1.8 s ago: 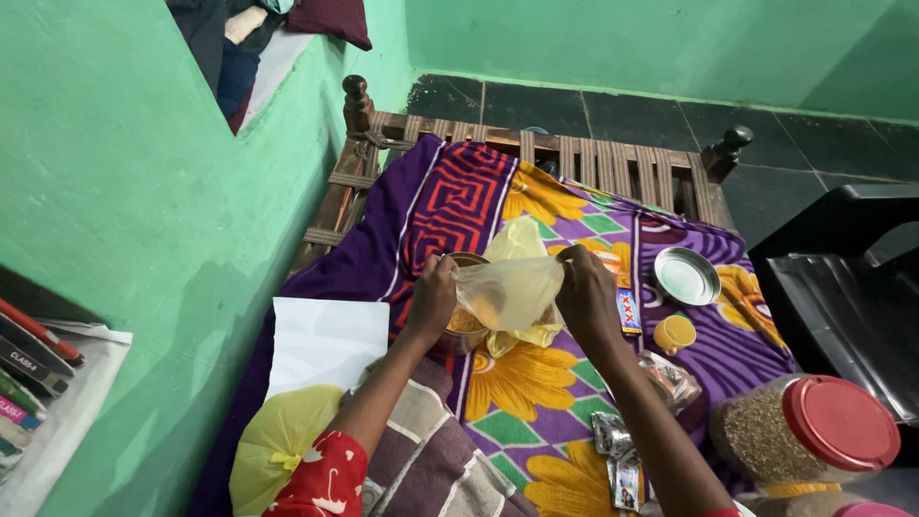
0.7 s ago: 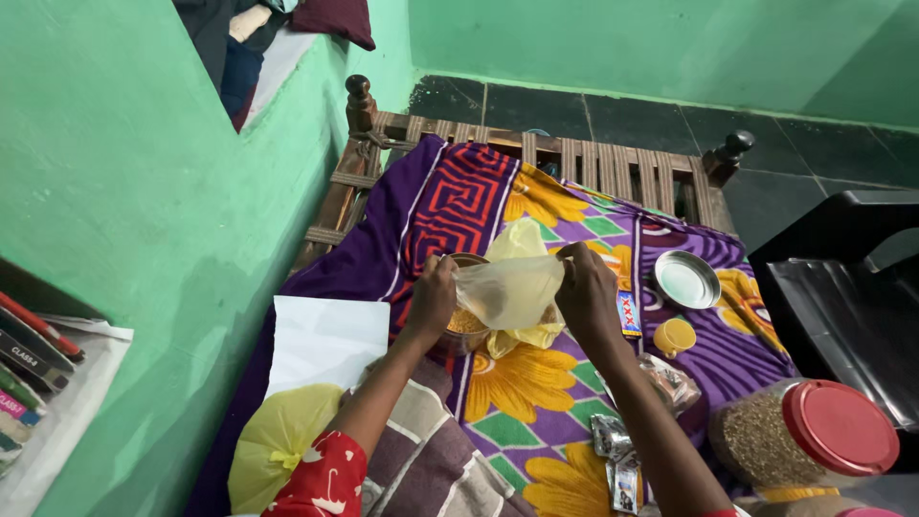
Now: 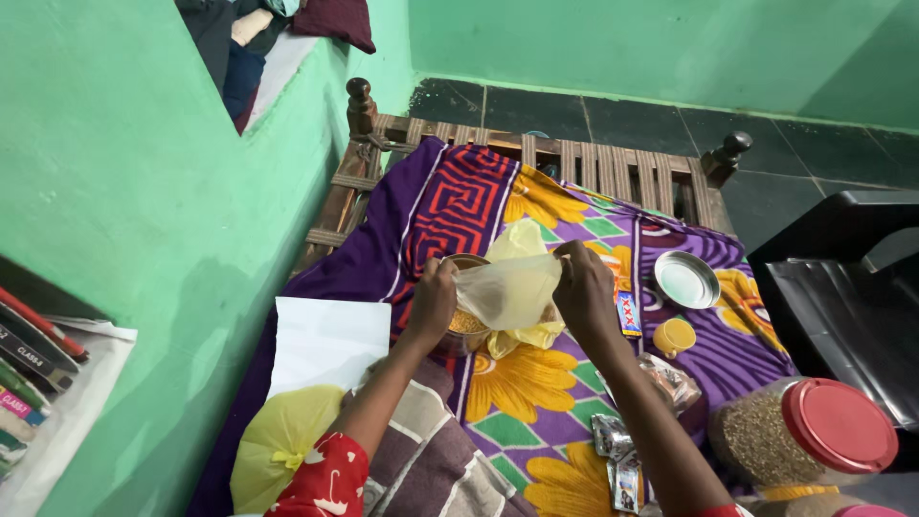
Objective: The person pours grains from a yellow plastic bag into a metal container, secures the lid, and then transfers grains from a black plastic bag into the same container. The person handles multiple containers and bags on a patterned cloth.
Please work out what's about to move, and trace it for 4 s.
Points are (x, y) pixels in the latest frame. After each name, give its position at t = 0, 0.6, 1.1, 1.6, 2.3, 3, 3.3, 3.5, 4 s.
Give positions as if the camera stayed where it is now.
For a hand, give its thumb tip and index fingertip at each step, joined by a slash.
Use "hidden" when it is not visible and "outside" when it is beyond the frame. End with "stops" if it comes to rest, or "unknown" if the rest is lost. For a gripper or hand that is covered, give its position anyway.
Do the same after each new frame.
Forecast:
translucent pale plastic bag: (508, 290) (496, 276) (477, 262) (482, 260) (486, 293) (490, 290) (489, 294) (488, 290) (495, 289)
left hand: (446, 279)/(454, 270) (455, 282)/(455, 248) (521, 311)/(495, 282) (499, 296)/(493, 285) (479, 261)/(483, 251) (481, 272)/(482, 256) (485, 266)/(482, 259) (478, 268)/(474, 260) (481, 274)/(473, 243)
right hand: (563, 260)/(564, 252) (546, 243)/(546, 226) (532, 235)/(531, 219) (532, 238)/(537, 226) (498, 267)/(485, 257) (502, 260)/(497, 257) (495, 271)/(494, 256) (498, 295)/(500, 246) (521, 279)/(526, 265)

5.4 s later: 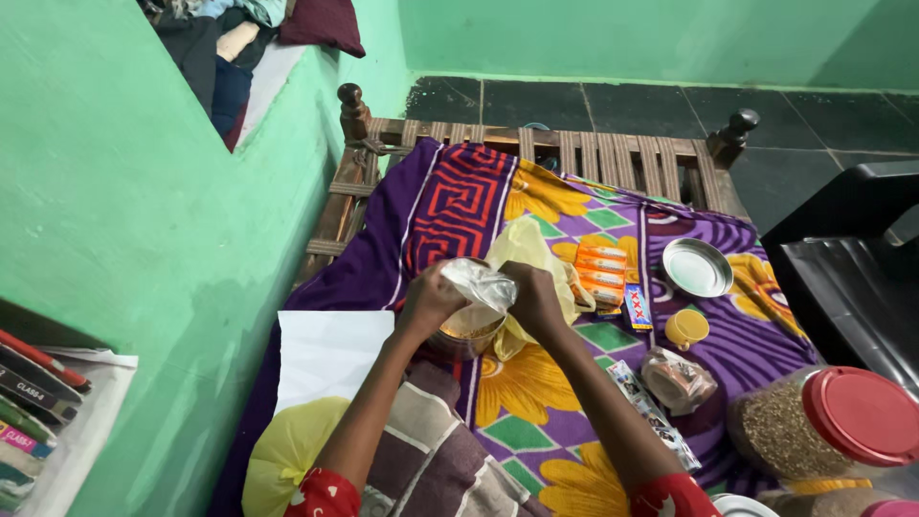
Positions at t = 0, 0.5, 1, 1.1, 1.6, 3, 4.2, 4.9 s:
translucent pale plastic bag: (478, 290) (472, 287) (477, 294) (480, 292) (473, 285) (477, 277) (481, 287) (473, 268)
left hand: (472, 301)/(454, 266) (459, 281)/(443, 282) (488, 261)/(485, 242) (495, 269)/(490, 240) (480, 251)/(476, 243) (490, 261)/(477, 243) (482, 250)/(473, 250) (449, 243)/(450, 239)
right hand: (496, 292)/(500, 277) (496, 291)/(494, 266) (493, 263)/(487, 249) (491, 268)/(485, 257) (498, 284)/(505, 246) (492, 259)/(496, 250) (490, 276)/(499, 228) (491, 306)/(481, 270)

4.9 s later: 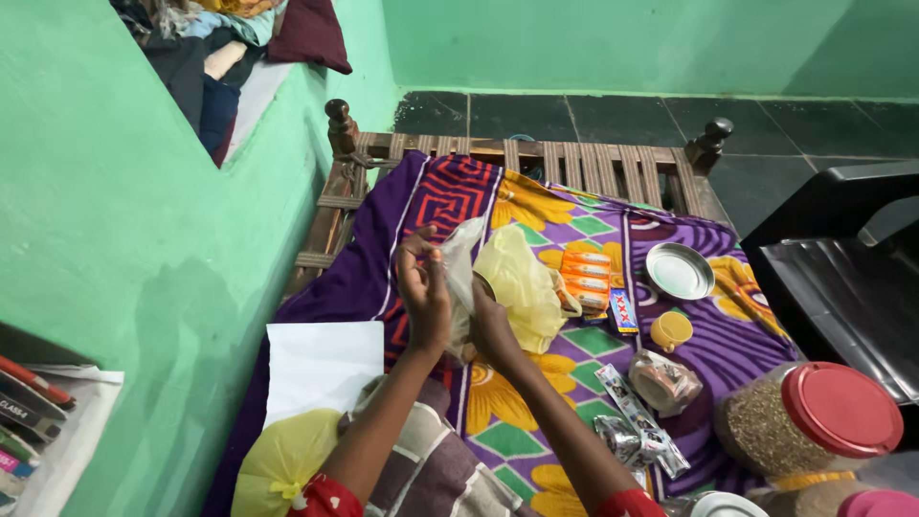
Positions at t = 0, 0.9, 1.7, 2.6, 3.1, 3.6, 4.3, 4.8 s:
translucent pale plastic bag: (459, 276) (531, 297) (525, 305) (550, 279) (546, 300) stops
large metal tin: (454, 349) (454, 349) (454, 349) (454, 349) (454, 349) (462, 341) (504, 374) (496, 382)
round metal lid: (679, 271) (679, 271) (678, 257) (624, 191) (472, 285) (467, 302) (509, 358) (501, 359)
left hand: (434, 251)/(434, 247) (518, 349)/(524, 302) (535, 321)/(522, 307) (558, 274)/(537, 243) (453, 296)/(421, 276) (445, 304)/(416, 291) (477, 332)/(468, 323) (446, 353)/(452, 338)
right hand: (478, 313)/(468, 278) (507, 340)/(508, 307) (649, 298)/(659, 286) (570, 258)/(582, 251) (484, 283)/(497, 269) (483, 286)/(495, 273) (529, 345)/(539, 347) (473, 344)/(466, 310)

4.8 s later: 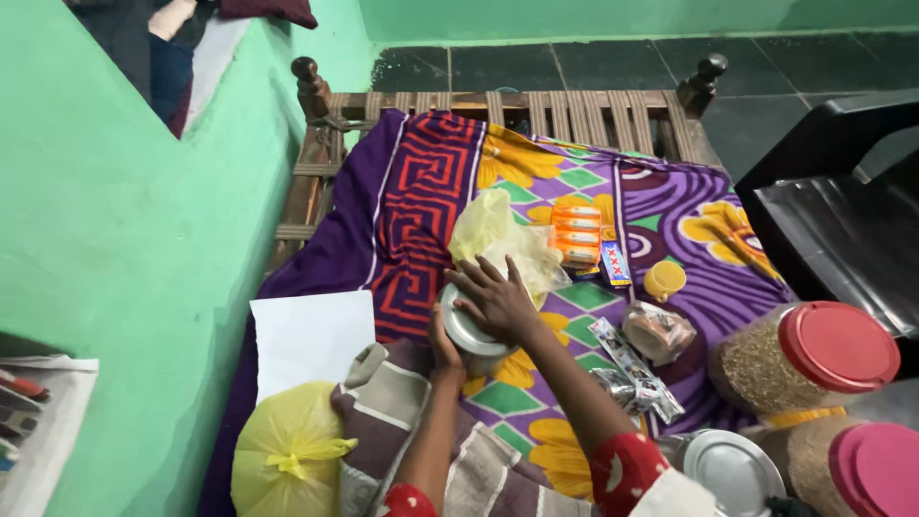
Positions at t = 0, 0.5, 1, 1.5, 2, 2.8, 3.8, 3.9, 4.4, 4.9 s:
large metal tin: (480, 339) (475, 334) (473, 331) (478, 340) (477, 348) (490, 326) (505, 337) stops
round metal lid: (478, 316) (486, 317) (482, 317) (493, 322) (480, 335) (500, 304) (517, 324) (511, 328) (508, 320) (513, 320)
left hand: (431, 314)/(438, 299) (451, 313)/(450, 292) (417, 315)/(449, 300) (441, 309)/(451, 295) (449, 366)/(431, 316) (507, 364)/(466, 292) (532, 372)/(516, 313) (533, 369)/(515, 314) (526, 364)/(517, 322) (527, 367)/(496, 311)
right hand: (457, 303)/(449, 270) (494, 288)/(513, 275) (462, 365)/(451, 294) (454, 329)/(495, 278) (474, 383)/(444, 305) (455, 345)/(471, 278) (479, 370)/(478, 296) (479, 374)/(480, 300) (463, 346)/(499, 289) (495, 379)/(489, 297)

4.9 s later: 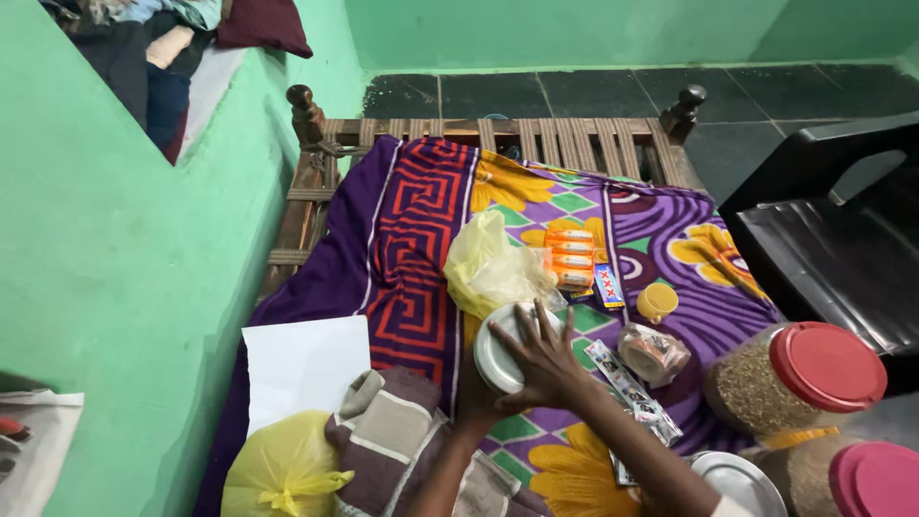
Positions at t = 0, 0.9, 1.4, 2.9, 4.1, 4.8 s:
large metal tin: (511, 366) (511, 372) (501, 380) (542, 400) (748, 287) (746, 278)
round metal lid: (520, 349) (520, 356) (510, 365) (552, 377) (768, 260) (772, 247)
left hand: (533, 394)/(499, 337) (528, 394)/(504, 345) (497, 412)/(467, 353) (521, 354)/(513, 342) (736, 243)/(724, 239) (685, 356)/(677, 330)
right hand: (501, 408)/(492, 324) (479, 405)/(500, 321) (503, 365)/(540, 325) (584, 369)/(572, 365) (795, 258)/(786, 261) (853, 281)/(855, 268)

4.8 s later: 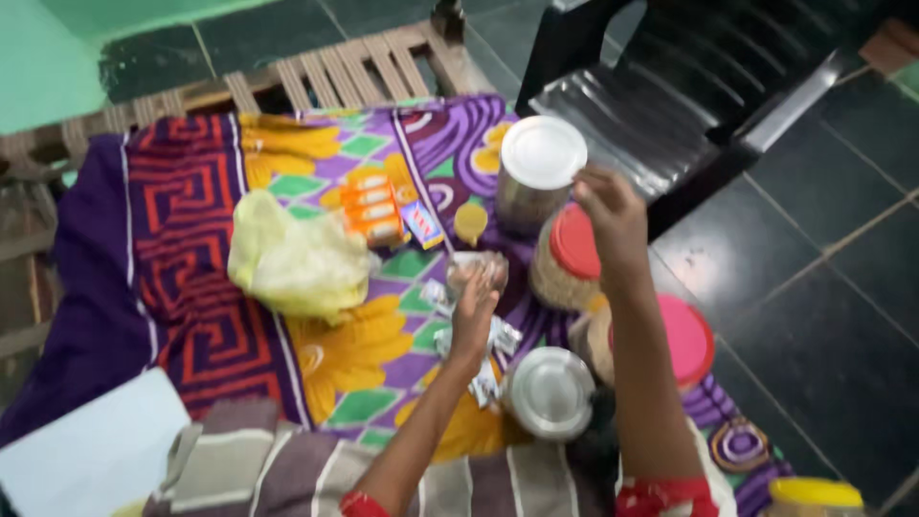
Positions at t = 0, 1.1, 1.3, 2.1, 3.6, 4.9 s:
black plastic bag: (596, 438) (588, 440) (585, 451) outside (331, 424) (294, 451)
small steel canister with lid: (549, 392) (549, 392) (549, 392) (549, 392) (529, 404) (396, 398)
left hand: (494, 295)/(484, 270) (502, 473)/(497, 444) (520, 485)/(517, 465) (420, 480)/(431, 455) (297, 398)/(296, 389) (423, 415)/(370, 379)
right hand: (580, 190)/(581, 175) (601, 449)/(612, 423) (598, 457)/(608, 445) outside (502, 446)/(536, 367) (395, 452)/(359, 389)

